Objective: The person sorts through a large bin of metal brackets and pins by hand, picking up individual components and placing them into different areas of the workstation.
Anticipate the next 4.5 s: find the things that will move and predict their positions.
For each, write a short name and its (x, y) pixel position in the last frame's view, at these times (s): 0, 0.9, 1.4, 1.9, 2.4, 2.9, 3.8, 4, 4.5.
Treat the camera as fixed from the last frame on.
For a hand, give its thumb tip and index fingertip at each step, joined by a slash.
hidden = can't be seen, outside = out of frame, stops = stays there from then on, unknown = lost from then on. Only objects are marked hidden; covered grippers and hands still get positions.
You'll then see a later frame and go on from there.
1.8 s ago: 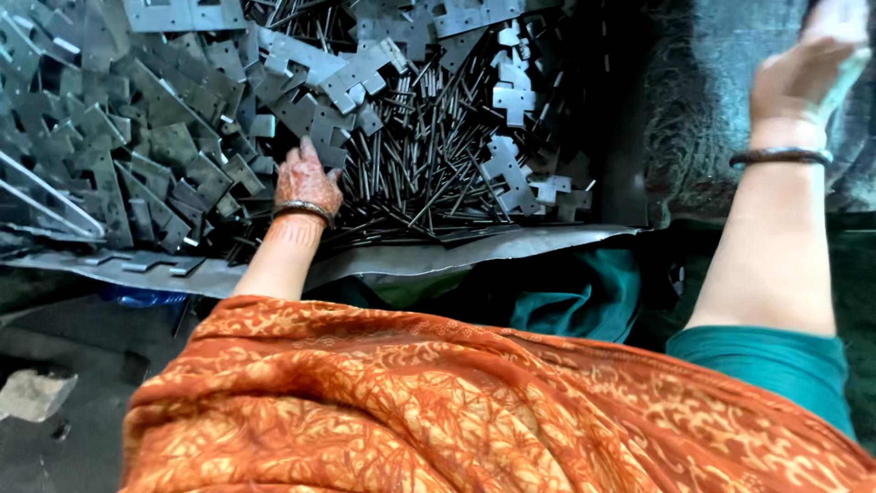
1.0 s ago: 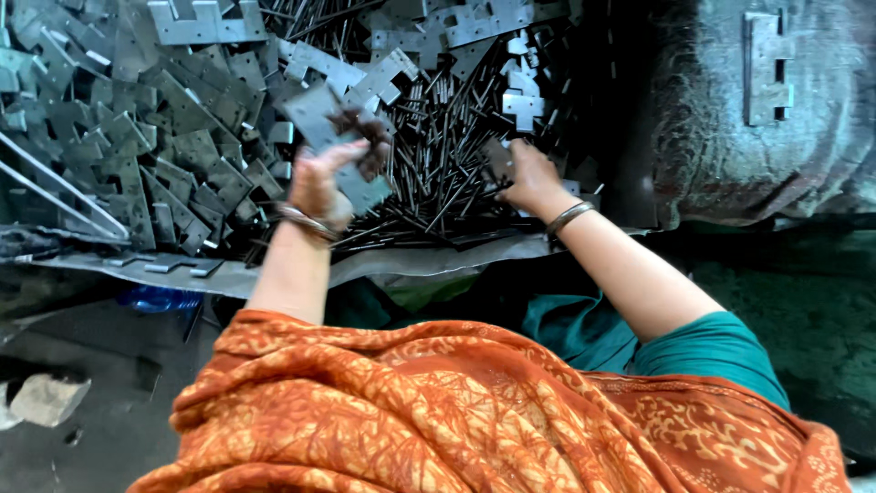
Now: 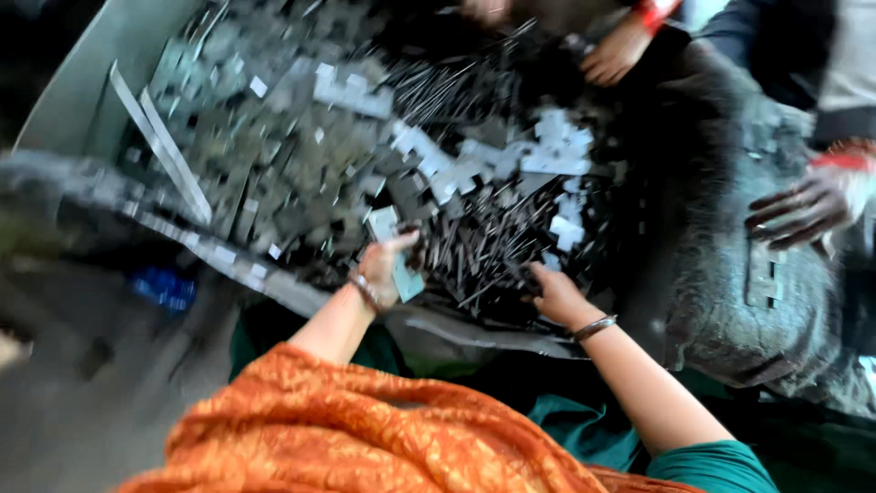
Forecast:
notched metal hinge plate: (394, 251) (489, 249) (739, 233) (738, 253) (738, 253) (738, 253) hidden hidden hidden
notched metal hinge plate: (531, 278) (494, 261) (737, 237) (747, 259) (747, 259) hidden hidden hidden hidden
notched metal hinge plate: hidden hidden hidden (317, 202) (323, 208) (369, 284) (440, 289) (465, 298) (712, 245)
notched metal hinge plate: hidden hidden hidden hidden (557, 247) (543, 294) (540, 301) (473, 305) (711, 253)
left hand: (421, 238)/(422, 233) (437, 250)/(417, 243) (315, 223)/(282, 201) (323, 223)/(305, 197) (341, 195)/(352, 186) (357, 280)/(361, 274) (442, 277)/(466, 272) (442, 253)/(487, 264) (392, 265)/(407, 234)
right hand: (534, 297)/(526, 271) (533, 268)/(523, 252) (746, 258)/(771, 228) (555, 249)/(567, 223) (581, 257)/(580, 235) (565, 299)/(566, 283) (546, 303)/(535, 294) (484, 315)/(471, 282) (712, 271)/(712, 264)

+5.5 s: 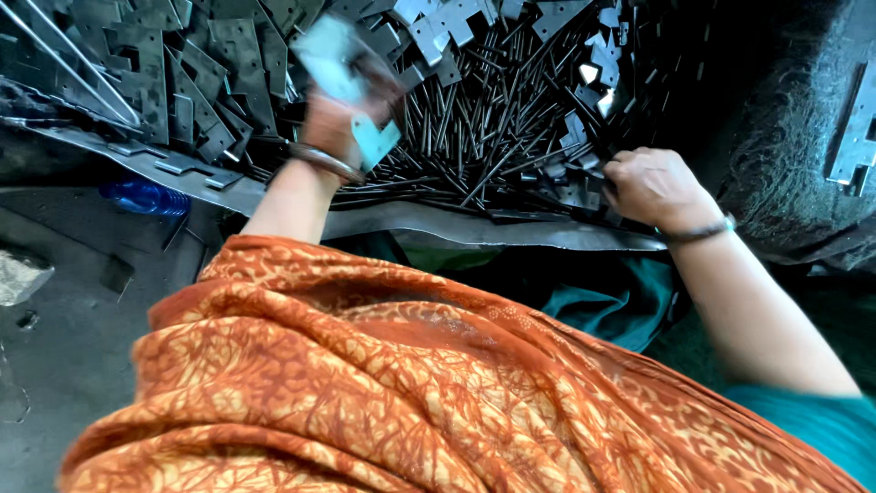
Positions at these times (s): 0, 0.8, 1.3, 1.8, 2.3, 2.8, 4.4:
notched metal hinge plate: (348, 89) (393, 140) (463, 173) outside (862, 111) stops
notched metal hinge plate: (582, 175) (620, 155) (469, 180) outside (866, 119) stops
notched metal hinge plate: hidden hidden hidden hidden (401, 95) (376, 111) outside
notched metal hinge plate: hidden hidden hidden hidden hidden (594, 145) outside
left hand: (411, 112)/(400, 93) (396, 162)/(414, 152) (461, 129)/(481, 113) (409, 101)/(391, 57) (420, 111)/(410, 83) (385, 104)/(386, 95) (279, 106)/(222, 32)
right hand: (607, 188)/(614, 180) (635, 137)/(634, 115) (492, 191)/(469, 133) outside (596, 135)/(627, 105) (617, 136)/(618, 129) outside

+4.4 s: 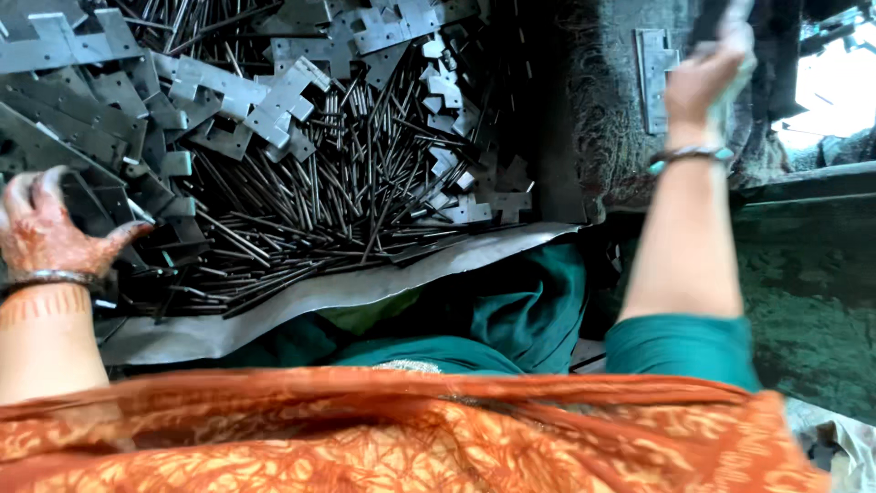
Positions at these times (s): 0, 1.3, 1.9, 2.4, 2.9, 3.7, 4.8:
notched metal hinge plate: (712, 25) (633, 101) (633, 101) hidden hidden hidden hidden
notched metal hinge plate: (714, 27) (639, 106) (639, 106) hidden hidden hidden hidden
notched metal hinge plate: (93, 203) (109, 181) (182, 248) (287, 226) (627, 59) (614, 75) (614, 75)
notched metal hinge plate: hidden hidden (367, 196) (298, 205) (633, 59) (621, 78) (621, 78)
notched metal hinge plate: hidden hidden hidden hidden hidden (162, 192) (164, 225)
left hand: (145, 229)/(58, 180) (164, 192)/(127, 129) (214, 240)/(227, 199) (321, 190)/(340, 177) (217, 204)/(207, 191) (183, 168)/(199, 156) (204, 235)/(203, 215)
right hand: (701, 51)/(722, 2) (421, 185)/(397, 176) (406, 217)/(390, 192) (356, 200)/(340, 152) (596, 52)/(606, 21) (429, 107)/(435, 80) (447, 198)/(430, 184)

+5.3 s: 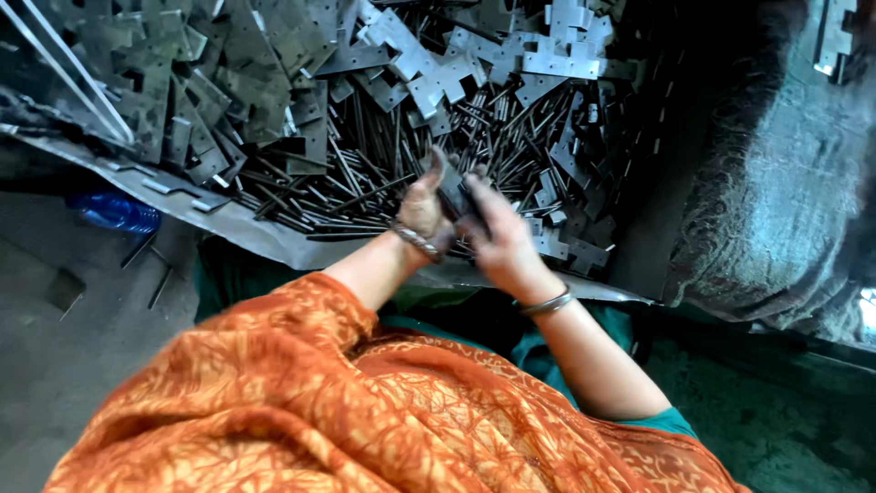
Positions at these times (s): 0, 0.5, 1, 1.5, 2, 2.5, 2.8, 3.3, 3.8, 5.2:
notched metal hinge plate: (453, 192) outside (804, 183) (804, 183) (804, 183) (804, 183) hidden hidden hidden hidden
notched metal hinge plate: (463, 200) outside (807, 188) (807, 188) (807, 188) (807, 188) hidden hidden hidden hidden
notched metal hinge plate: hidden (441, 70) (457, 143) (397, 174) (451, 187) (649, 172) (793, 121) (811, 141) stops
notched metal hinge plate: hidden (502, 231) (502, 231) (521, 226) (533, 158) (652, 183) (800, 125) (814, 147) stops
left hand: (464, 172)/(476, 154) (416, 108)/(424, 98) (465, 183)/(470, 158) (409, 173)/(406, 150) (429, 138)/(459, 145) (432, 113)/(437, 95) (420, 119)/(427, 87) (414, 92)/(422, 66) (411, 97)/(432, 64) (446, 138)/(462, 127)
right hand: (484, 216)/(484, 181) (825, 183)/(852, 168) (522, 239)/(512, 218) (532, 234)/(529, 221) (526, 190)/(534, 150) (659, 192)/(672, 162) (761, 163)/(806, 117) (655, 155)/(651, 127) (549, 188)/(538, 166) (575, 166)/(570, 156)

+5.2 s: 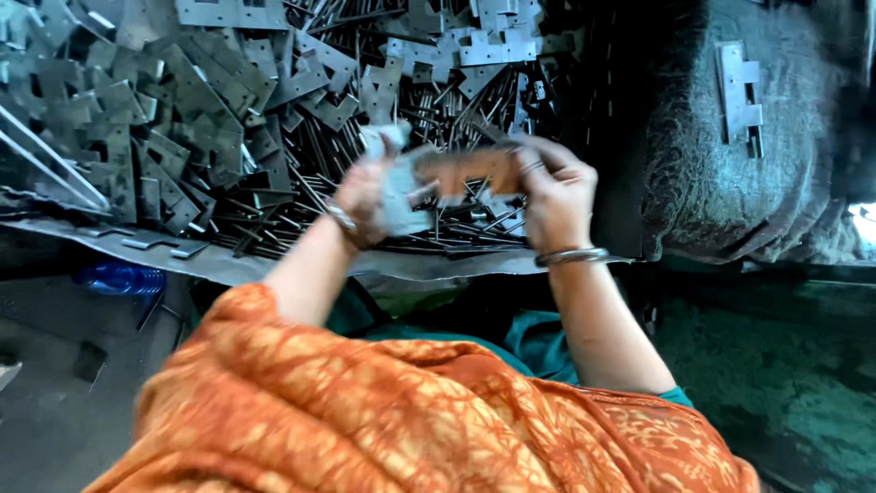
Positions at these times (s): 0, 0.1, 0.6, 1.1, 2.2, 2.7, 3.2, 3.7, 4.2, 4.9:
notched metal hinge plate: (397, 181) (403, 165) (428, 189) (692, 87) (766, 123) (766, 123) (766, 123) (766, 123) (766, 123) hidden
notched metal hinge plate: (468, 174) (447, 202) (495, 149) (691, 95) (769, 128) (769, 128) (769, 128) (769, 128) (769, 128) hidden
notched metal hinge plate: hidden hidden hidden hidden (303, 49) (313, 61) (333, 217) (254, 160) (348, 215) (384, 204)
notched metal hinge plate: hidden hidden hidden hidden hidden (383, 139) (491, 187) (445, 191) (520, 190) (376, 216)
left hand: (392, 150)/(407, 136) (407, 162)/(419, 148) (412, 163)/(429, 156) (363, 146)/(345, 100) (331, 125)/(325, 90) (321, 151)/(315, 121) (340, 247)/(328, 224) (281, 201)/(284, 148) (346, 210)/(355, 201) (406, 208)/(414, 183)
right hand: (521, 152)/(515, 143) (491, 173)/(483, 164) (512, 191)/(525, 181) (702, 115)/(711, 106) (350, 88)/(386, 37) (405, 148)/(401, 126) (503, 201)/(503, 184) (476, 201)/(465, 179) (528, 196)/(525, 170) (448, 218)/(442, 175)

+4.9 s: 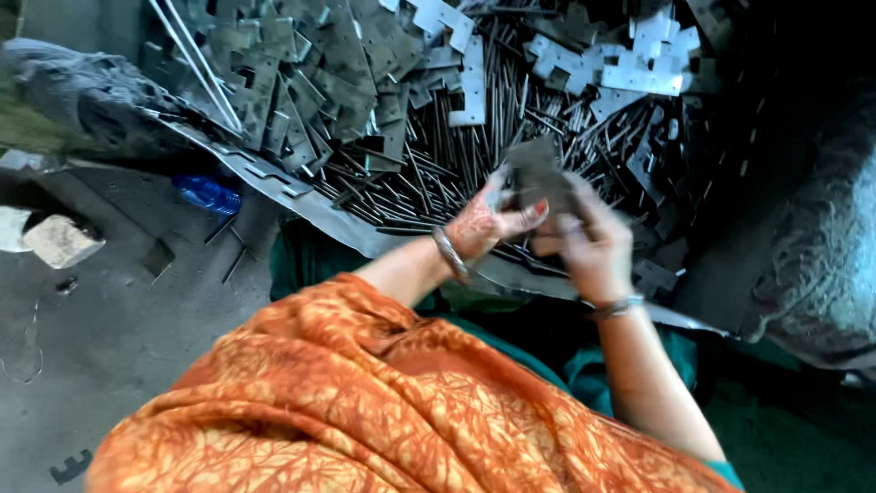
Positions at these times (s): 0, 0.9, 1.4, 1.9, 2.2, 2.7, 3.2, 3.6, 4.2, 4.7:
notched metal hinge plate: (531, 185) outside outside outside outside hidden hidden hidden hidden hidden
notched metal hinge plate: (542, 192) outside outside outside outside hidden hidden hidden hidden hidden
notched metal hinge plate: hidden (460, 178) (316, 61) (412, 167) (450, 192) (491, 205) (606, 175) outside outside hidden
notched metal hinge plate: hidden hidden hidden (634, 189) (674, 189) (499, 210) (610, 180) outside outside hidden
notched metal hinge plate: hidden hidden hidden hidden hidden hidden hidden hidden (431, 170) (374, 84)
left hand: (526, 197)/(534, 176) (459, 169)/(464, 160) (383, 100)/(396, 77) (423, 176)/(428, 176) (452, 181)/(459, 177) (483, 177)/(512, 178) (379, 113)/(356, 103) (403, 133)/(380, 76) (423, 146)/(425, 142) (401, 127)/(411, 94)
right hand: (563, 219)/(572, 176) outside (628, 176)/(639, 145) (633, 192)/(632, 175) (705, 159)/(694, 153) (537, 243)/(494, 219) (626, 205)/(619, 158) outside (598, 167)/(619, 135) (644, 166)/(649, 137)

